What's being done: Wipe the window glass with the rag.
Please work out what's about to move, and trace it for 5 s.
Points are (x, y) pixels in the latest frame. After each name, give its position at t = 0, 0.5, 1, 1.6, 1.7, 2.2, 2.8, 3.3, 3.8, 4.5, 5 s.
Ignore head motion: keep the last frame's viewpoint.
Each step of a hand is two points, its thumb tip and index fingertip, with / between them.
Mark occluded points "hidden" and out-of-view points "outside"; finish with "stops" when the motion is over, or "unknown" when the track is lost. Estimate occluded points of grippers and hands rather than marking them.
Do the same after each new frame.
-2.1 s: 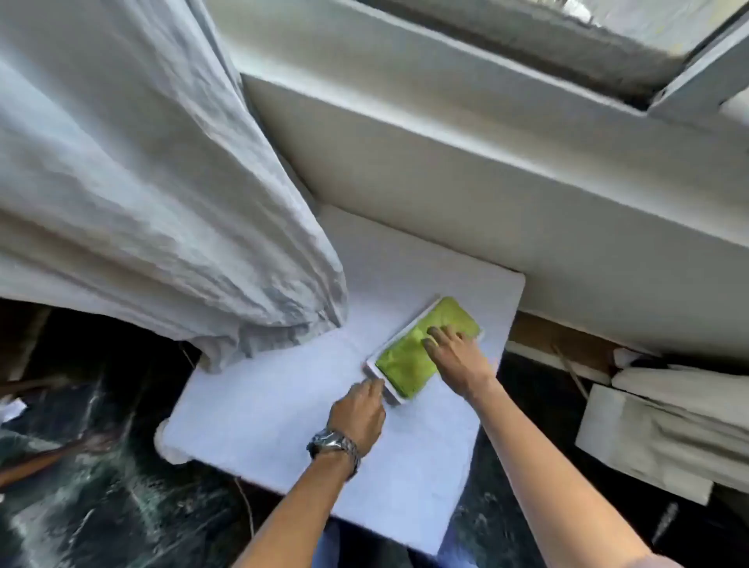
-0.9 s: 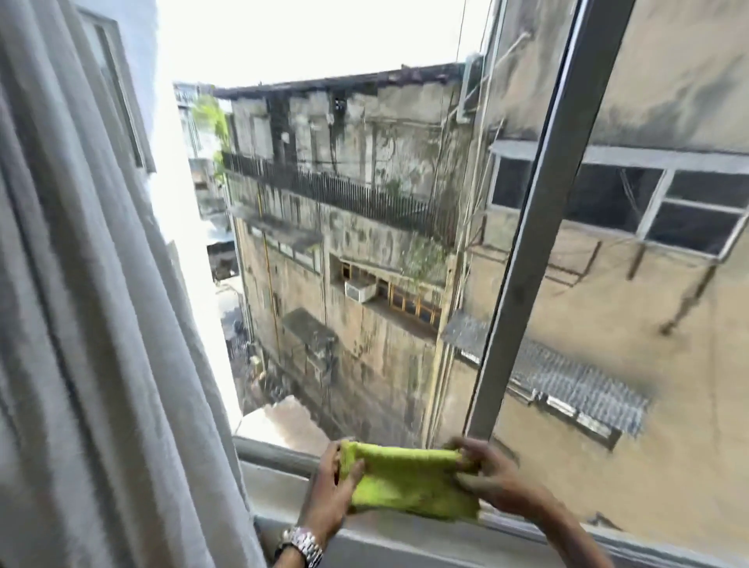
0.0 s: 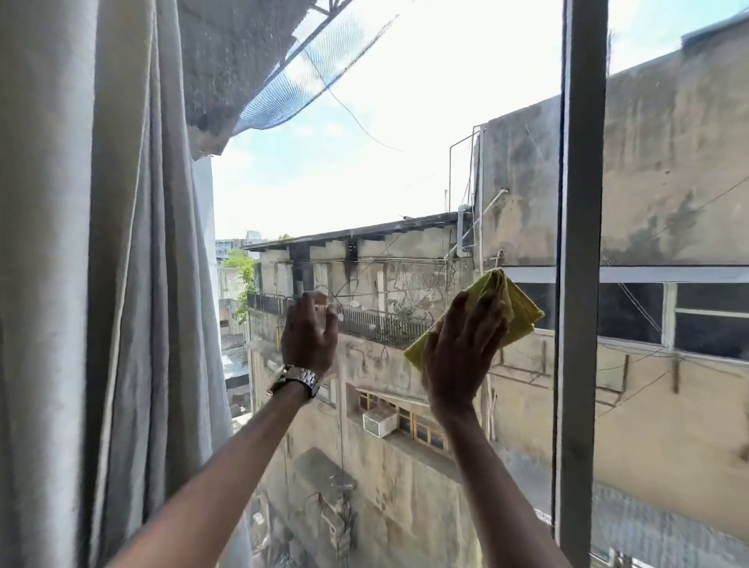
yellow-green rag: (480, 320) (469, 287) (420, 284) (409, 235) (388, 287) (469, 232) (369, 222) (371, 321) (354, 253) (363, 280) (394, 282)
left hand: (331, 304)/(322, 301) (291, 290)/(281, 258) (287, 289)/(277, 258) (288, 291)/(279, 259) (286, 291)/(277, 259) (289, 291)/(279, 260) (273, 290)/(255, 262) stops
right hand: (441, 324)/(471, 296) (414, 286)/(463, 263) (375, 322)/(394, 279) (349, 265)/(395, 223) (335, 329)/(365, 281) (408, 253)/(455, 218) (327, 229)/(358, 204) (330, 363)/(348, 323) (302, 283)/(329, 251) (321, 317)/(344, 281) (351, 310)/(377, 277)

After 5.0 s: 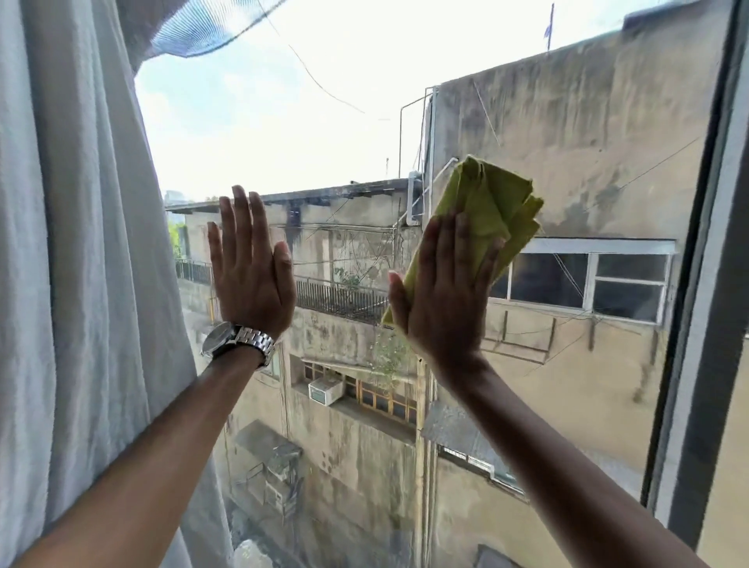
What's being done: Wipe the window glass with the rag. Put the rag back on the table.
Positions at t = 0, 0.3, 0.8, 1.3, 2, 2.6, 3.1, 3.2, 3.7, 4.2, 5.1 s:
yellow-green rag: (470, 228) (442, 89) (476, 148) (567, 233) (579, 336) (569, 323) (403, 85) (399, 79) (507, 248) (516, 262) hidden
left hand: (273, 244)/(245, 198) (274, 243)/(248, 198) (309, 257)/(281, 213) (303, 262)/(270, 216) (302, 293)/(277, 251) (304, 290)/(279, 249) (309, 294)/(282, 248) (308, 296)/(280, 250) (304, 296)/(280, 251) (493, 308)/(443, 291) unknown
right hand: (398, 270)/(441, 221) (360, 136)/(409, 69) (394, 193)/(423, 139) (491, 277)/(510, 228) (482, 359)/(514, 319) (472, 357)/(486, 312) (303, 127)/(319, 71) (297, 127)/(315, 69) (416, 289)/(476, 241) (505, 280)/(492, 232) outside

